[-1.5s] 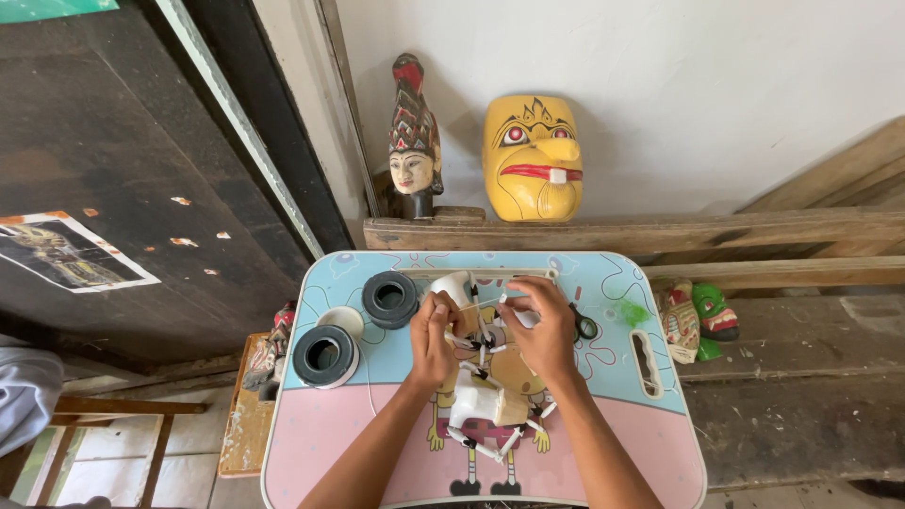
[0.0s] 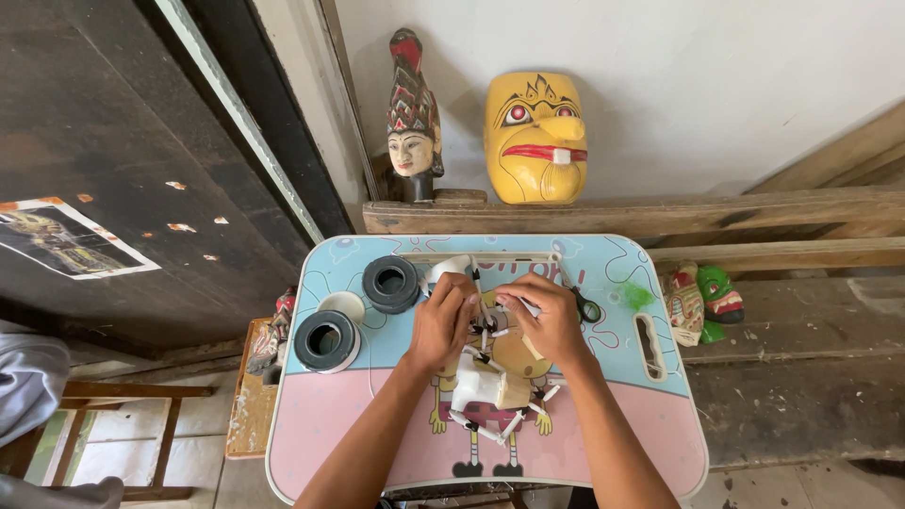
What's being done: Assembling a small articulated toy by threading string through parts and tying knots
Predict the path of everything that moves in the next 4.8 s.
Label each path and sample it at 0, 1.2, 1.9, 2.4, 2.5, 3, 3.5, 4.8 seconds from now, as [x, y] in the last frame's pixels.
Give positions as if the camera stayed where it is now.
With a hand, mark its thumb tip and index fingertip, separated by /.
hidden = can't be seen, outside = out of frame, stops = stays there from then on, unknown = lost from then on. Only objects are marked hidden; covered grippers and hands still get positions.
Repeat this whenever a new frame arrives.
white and tan jointed toy body: [529, 336] [527, 332] [536, 329] [539, 315] [539, 316] [542, 317] [531, 323] [525, 325]
white and tan jointed toy with limbs: [492, 387] [492, 387] [492, 387] [522, 408] [522, 410] [508, 408] stops
small white and black toy limb: hidden hidden hidden hidden hidden [518, 331] [471, 280] [469, 308]
left hand: [474, 295]/[475, 304] [505, 335]/[496, 302] [509, 331]/[498, 296] [560, 382]/[554, 374] [559, 376]/[546, 370] [516, 340]/[517, 326] [471, 285]/[467, 275] [481, 288]/[485, 293]
right hand: [500, 293]/[489, 291] [501, 290]/[494, 290] [525, 293]/[518, 293] [542, 299]/[539, 298] [542, 298]/[538, 297] [535, 288]/[531, 286] [510, 273]/[505, 274] [500, 291]/[497, 287]

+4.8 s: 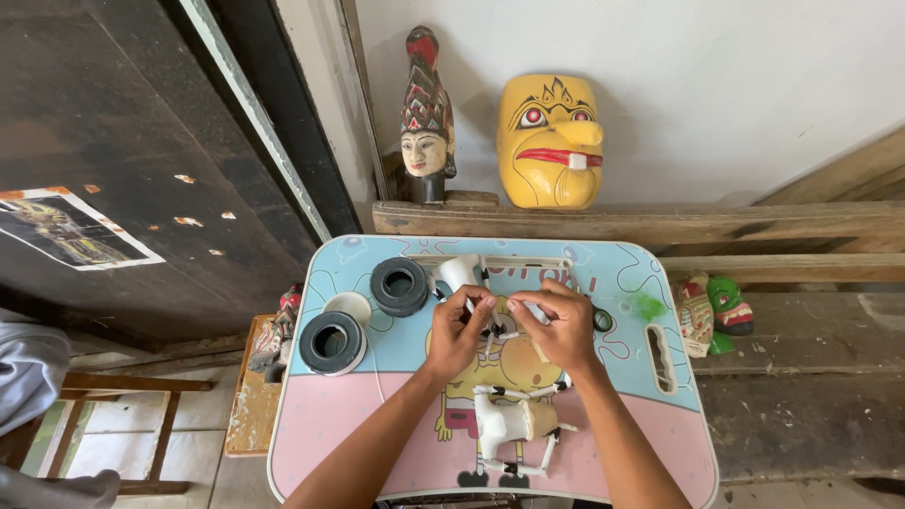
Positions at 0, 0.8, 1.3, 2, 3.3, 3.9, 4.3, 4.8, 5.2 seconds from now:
white and tan jointed toy body: [539, 336] [530, 345] [533, 349] stops
small white and black toy limb: [481, 317] [490, 321] [496, 325] [511, 338] [506, 315] stops
left hand: [494, 297]/[497, 302] [504, 306]/[505, 308] [510, 317]/[509, 315] [513, 322]/[517, 320] [503, 310]/[507, 289] [506, 311]/[517, 299] stops
right hand: [513, 301]/[511, 297] [510, 311]/[501, 301] [517, 312]/[508, 320] [517, 320]/[521, 333] [522, 298]/[519, 297] stops

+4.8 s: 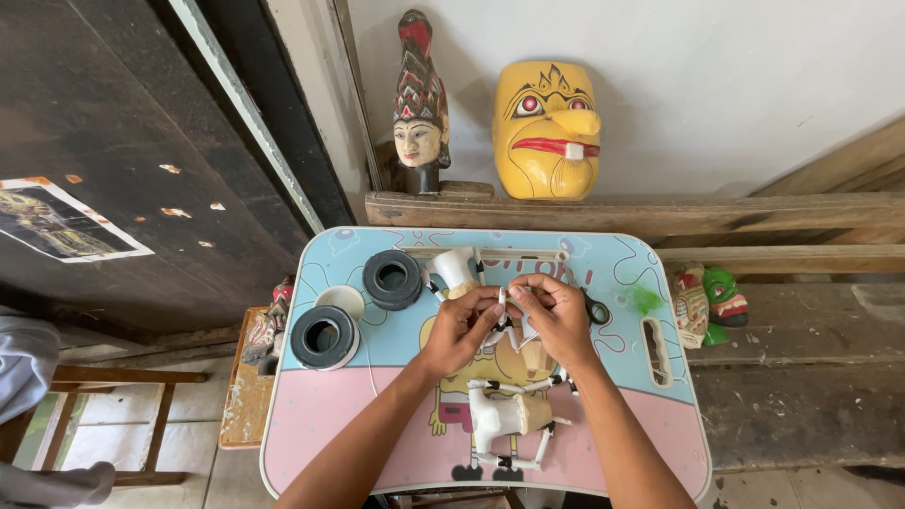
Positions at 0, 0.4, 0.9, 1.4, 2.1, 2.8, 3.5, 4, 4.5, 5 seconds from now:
left hand: [503, 309]/[511, 294] [502, 309]/[508, 295] [501, 308]/[511, 295] [501, 310]/[510, 296] [510, 307]/[517, 296] [498, 298]/[505, 296] [453, 277]/[459, 278] [491, 307]/[496, 320] [461, 287]/[471, 310] [496, 297]/[464, 320]

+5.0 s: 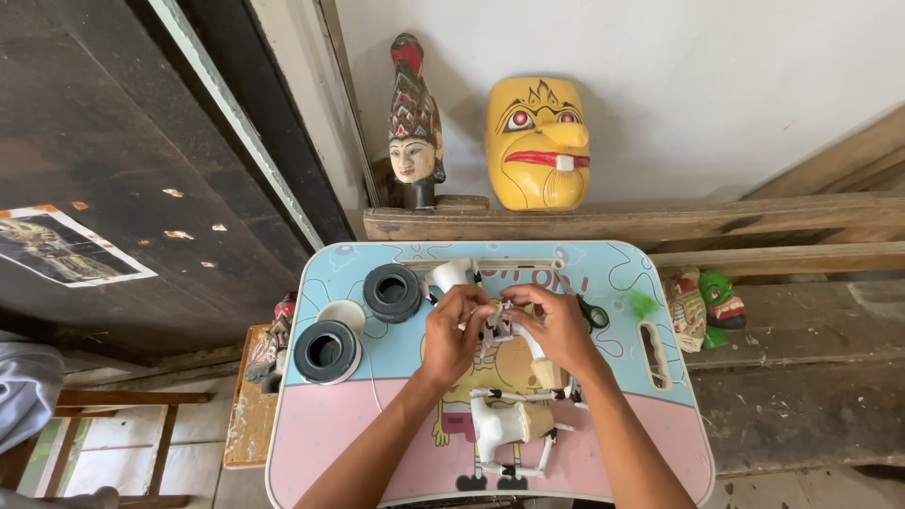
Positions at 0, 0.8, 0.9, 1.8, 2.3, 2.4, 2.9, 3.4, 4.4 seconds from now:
white and tan jointed toy body: [542, 361] [524, 346] [523, 347] [522, 339] [526, 331] [526, 324] [518, 296] [519, 290] [520, 288]
left hand: [494, 304]/[463, 327] [496, 304]/[463, 337] [494, 306]/[462, 337] [490, 307]/[462, 342] [485, 304]/[454, 343] [478, 305]/[453, 341] [484, 301]/[458, 336] [490, 303]/[460, 337] [494, 315]/[468, 294]
right hand: [504, 310]/[501, 291] [514, 309]/[498, 292] [511, 308]/[495, 294] [498, 329]/[495, 304] [492, 337]/[499, 289] [501, 328]/[524, 284] [513, 312]/[509, 290] [496, 322]/[496, 295] [521, 297]/[511, 297]

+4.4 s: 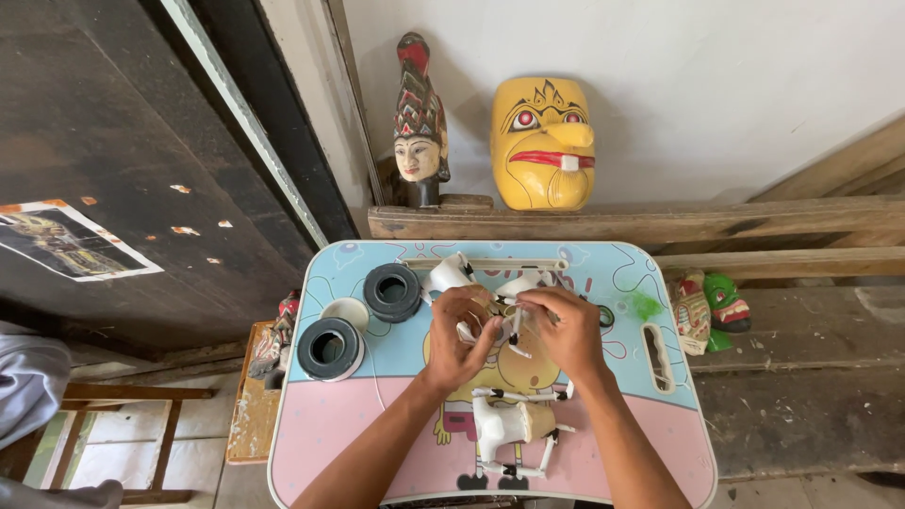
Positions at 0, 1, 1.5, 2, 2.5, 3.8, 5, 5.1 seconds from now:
left hand: [498, 317]/[472, 296] [516, 336]/[504, 334] [522, 331]/[509, 315] [523, 338]/[518, 327] [498, 304]/[516, 318] [504, 318]/[508, 318] stops

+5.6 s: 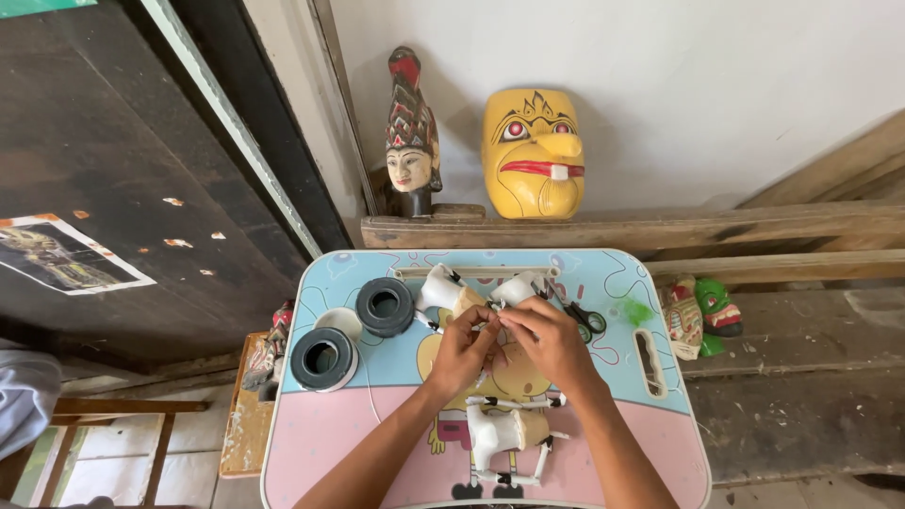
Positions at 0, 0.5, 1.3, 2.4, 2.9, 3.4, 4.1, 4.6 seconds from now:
left hand: [497, 321]/[503, 325] [498, 323]/[505, 322] [500, 325]/[503, 323] [490, 315]/[491, 314] [493, 316]/[494, 319] [500, 321]/[500, 317] [476, 309]/[483, 313] [464, 308]/[475, 307]
right hand: [506, 318]/[496, 315] [504, 319]/[498, 315] [506, 324]/[500, 308] [504, 318]/[499, 314] [509, 313]/[504, 310] [509, 311]/[505, 310] [512, 314]/[510, 312] [517, 312]/[518, 312]

